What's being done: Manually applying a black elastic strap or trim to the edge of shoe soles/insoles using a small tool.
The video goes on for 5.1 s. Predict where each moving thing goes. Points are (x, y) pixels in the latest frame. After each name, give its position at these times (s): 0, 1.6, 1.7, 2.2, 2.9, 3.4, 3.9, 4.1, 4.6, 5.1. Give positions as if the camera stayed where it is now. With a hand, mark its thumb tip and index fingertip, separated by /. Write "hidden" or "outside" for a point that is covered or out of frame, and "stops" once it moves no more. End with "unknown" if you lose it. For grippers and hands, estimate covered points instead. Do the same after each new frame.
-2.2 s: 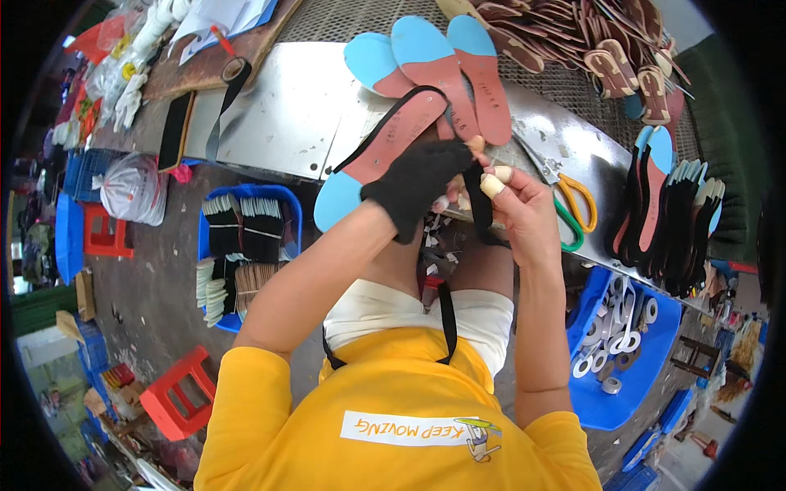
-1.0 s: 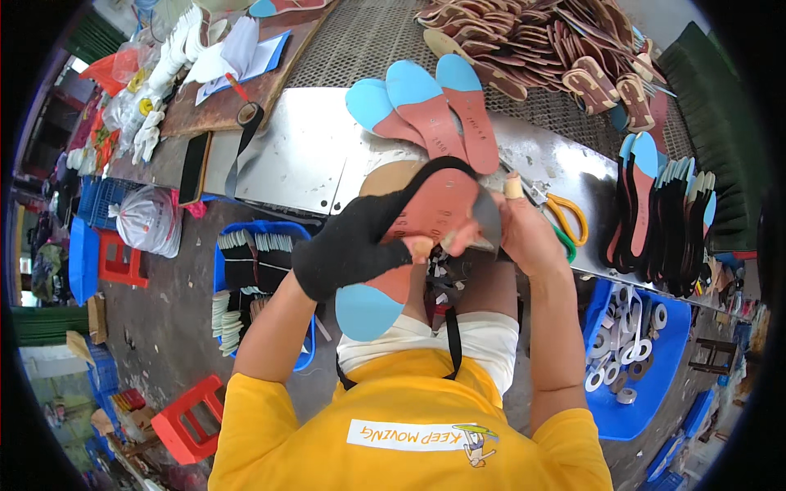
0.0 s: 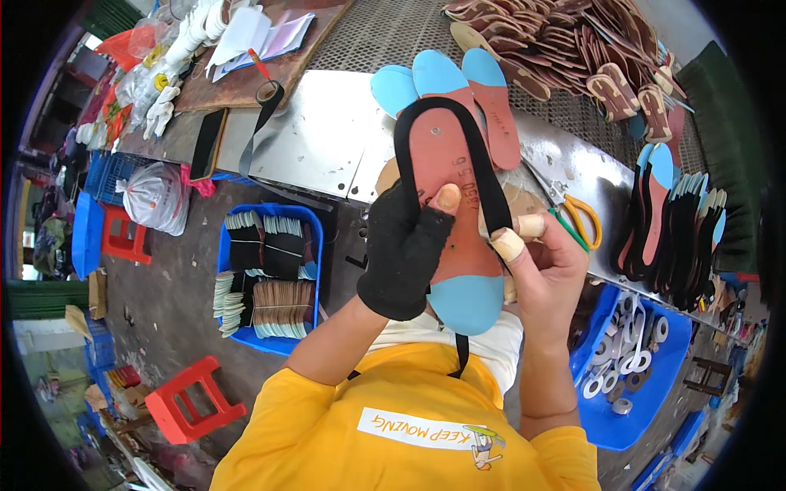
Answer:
pink and blue insole: (452, 215) (410, 200) (419, 213) (394, 225) (409, 214) (445, 216) (476, 237) (488, 253) (487, 262) (494, 291)
scissors with green and yellow handles: (560, 203) (560, 203) (560, 203) (566, 225) (498, 282) (559, 213) stops
black trim strip: (496, 211) (469, 223) (485, 244) (429, 205) (448, 199) hidden hidden hidden hidden hidden
left hand: (452, 192)/(458, 179) (426, 184)/(441, 189) (421, 188)/(442, 196) (379, 190)/(412, 193) (403, 185)/(428, 191) (475, 237)/(471, 211) (470, 208)/(469, 203) (485, 239)/(483, 220) (486, 254)/(482, 243) (484, 259)/(504, 262)
right hand: (494, 240)/(500, 233) (496, 252)/(494, 230) (522, 247)/(516, 224) (576, 256)/(581, 238) (477, 314)/(502, 297) (521, 235)/(517, 240) (487, 249)/(510, 255) (510, 202)/(519, 221) (515, 197)/(524, 179) (543, 184)/(511, 186)

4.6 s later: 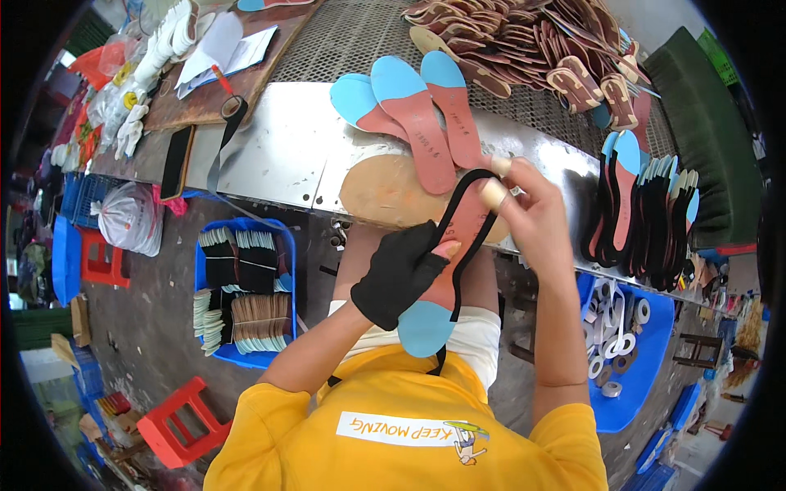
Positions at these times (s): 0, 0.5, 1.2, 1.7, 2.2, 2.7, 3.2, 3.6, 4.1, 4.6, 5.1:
pink and blue insole: (452, 260) (460, 288) (448, 225) (465, 208) (449, 213) (636, 211) hidden hidden hidden hidden hidden
pink and blue insole: (414, 120) (414, 120) (414, 120) (414, 120) (414, 120) (414, 120) (413, 113) (403, 171) (400, 187) (411, 191) (396, 190)
black trim strip: hidden hidden hidden hidden hidden (405, 209) (371, 144) (420, 202) (455, 236) (487, 201) (458, 211)
left hand: (451, 252)/(447, 241) (449, 258)/(470, 259) (438, 244)/(433, 188) (435, 264)/(433, 239) (419, 251)/(429, 221) (395, 207)/(412, 180) (375, 161)/(385, 163) (412, 204)/(427, 207) (448, 248)/(460, 261) (384, 167)/(383, 141) (398, 188)/(398, 164)
right hand: (475, 194)/(484, 176) (500, 179)/(469, 183) (483, 177)/(478, 177) (463, 182)/(503, 126) (510, 175)/(511, 138) (629, 195)/(645, 187) (421, 146)/(441, 125) (449, 197)/(452, 167) (467, 233)/(441, 223) (496, 206)/(492, 196) (464, 217)/(462, 208)

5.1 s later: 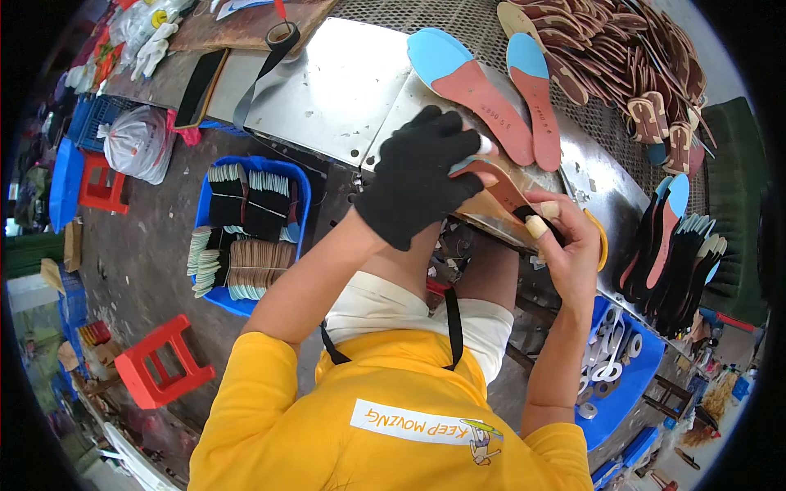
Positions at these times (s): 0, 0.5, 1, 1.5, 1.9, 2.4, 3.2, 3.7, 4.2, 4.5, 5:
pink and blue insole: (481, 178) (479, 179) (474, 173) (473, 160) (487, 173) (494, 183) (521, 205) (483, 247) (506, 254) (516, 247) (519, 223)
black trim strip: (526, 214) (556, 196) (493, 158) (499, 165) (509, 170) (517, 184) (546, 211) (557, 249) (544, 246) (529, 240) (529, 214)
left hand: (473, 172)/(481, 147) (463, 167)/(462, 143) (467, 176)/(461, 147) (469, 162)/(472, 141) (467, 163)/(493, 153) (490, 168)/(499, 153) (513, 195)/(527, 186) (480, 258)/(490, 230) (517, 228)/(516, 211) (519, 202)/(515, 180) (534, 180)/(523, 175)
right hand: (531, 222)/(530, 211) (551, 207)/(549, 196) (501, 164)/(500, 149) (502, 166)/(503, 151) (520, 183)/(522, 176) (527, 197)/(531, 185) (554, 226)/(562, 216) (595, 236)/(585, 246) (541, 276)/(544, 266) (524, 266)/(536, 259) (519, 245)/(529, 237)

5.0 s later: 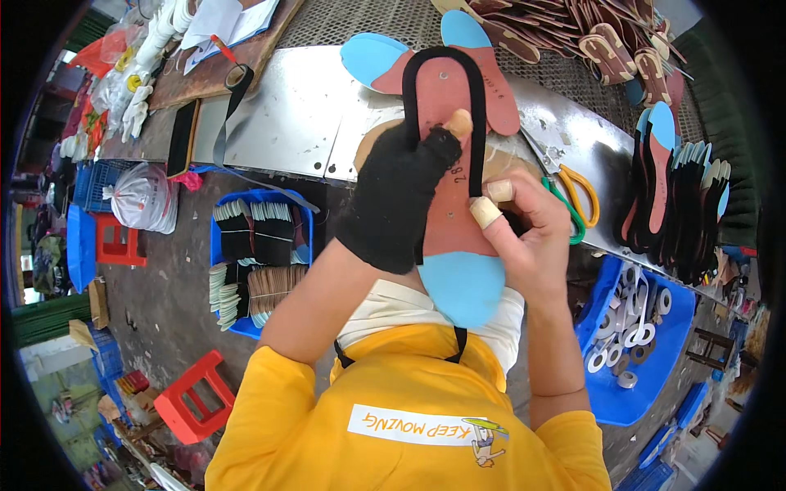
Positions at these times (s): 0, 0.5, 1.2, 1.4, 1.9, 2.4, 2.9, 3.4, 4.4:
pink and blue insole: (451, 187) (415, 193) (411, 226) (393, 208) (409, 200) (424, 192) (456, 184) (482, 220) (491, 255)
scissors with green and yellow handles: (555, 178) (555, 178) (554, 177) (560, 223) (503, 261) (564, 181) stops
black trim strip: (476, 178) (474, 204) (455, 224) (436, 183) (463, 184) hidden hidden hidden hidden
left hand: (460, 142)/(462, 142) (426, 175)/(444, 176) (390, 180)/(430, 184) (375, 166)/(403, 164) (395, 167)/(417, 169) (452, 208)/(450, 181) (459, 168)/(460, 170) (475, 212)/(475, 210) (484, 230)/(514, 249)
right hand: (473, 212)/(482, 201) (496, 225)/(496, 202) (572, 217)/(583, 193) (569, 264)/(572, 241) (482, 298)/(510, 267) (540, 204)/(547, 200) (478, 214)/(502, 211) (515, 109)/(504, 137) (555, 104)/(511, 114)

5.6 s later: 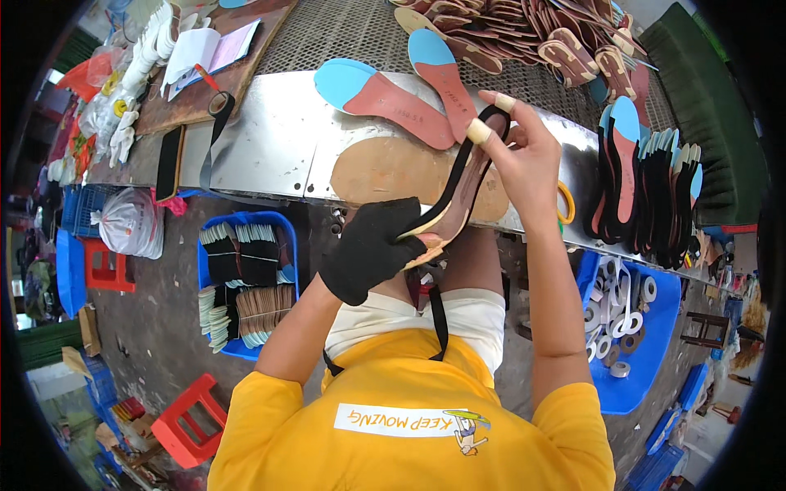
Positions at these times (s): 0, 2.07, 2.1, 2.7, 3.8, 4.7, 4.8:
pink and blue insole: (445, 83) (445, 83) (445, 83) (408, 165) (387, 172) (404, 178) (403, 179)
black trim strip: hidden (416, 188) (423, 187) (488, 174) (417, 151) (430, 166) (430, 169)
left hand: (432, 242)/(422, 226) (435, 217)/(448, 207) (441, 221)/(451, 211) (369, 158)/(369, 134) (374, 166)/(378, 147) (391, 167)/(405, 147) (398, 165)/(403, 145)
right hand: (461, 149)/(492, 92) (449, 190)/(448, 167) (449, 191)/(445, 170) (488, 183)/(484, 177) (406, 155)/(403, 145) (436, 175)/(444, 165) (445, 180)/(449, 168)

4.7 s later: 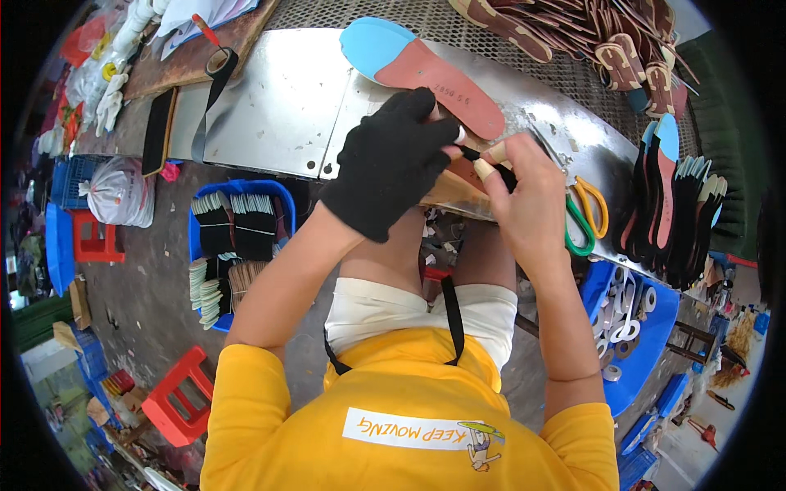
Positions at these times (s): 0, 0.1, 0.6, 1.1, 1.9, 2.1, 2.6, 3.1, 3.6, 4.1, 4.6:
pink and blue insole: (448, 169) (446, 170) (464, 178) (456, 216) (492, 223) (496, 226) (492, 189) (450, 201) (432, 235) (395, 257) (397, 253)
scissors with green and yellow handles: (572, 193) (572, 193) (572, 193) (572, 193) (572, 193) (572, 193) (572, 193) (572, 193) (573, 195) (516, 314) (497, 322)
black trim strip: (481, 160) (480, 163) (517, 184) (536, 221) (528, 215) (517, 203) (540, 227) (513, 217) (488, 235) (447, 236) (446, 248)
left hand: (434, 154)/(456, 133) (441, 153)/(451, 130) (479, 176)/(483, 164) (483, 227)/(480, 201) (497, 174)/(505, 172) (497, 168)/(502, 172) (501, 155)/(505, 150) (463, 179)/(480, 186) (431, 205)/(447, 201) (376, 230)/(397, 219) (400, 234)/(406, 225)
right hand: (484, 170)/(495, 160) (495, 178)/(501, 165) (533, 201)/(537, 188) (550, 202)/(549, 201) (531, 240)/(536, 230) (514, 236)/(527, 225) (508, 219)/(517, 214) (527, 225)/(523, 213) (586, 211)/(592, 191) (496, 340)/(515, 306) (475, 345)/(504, 319)

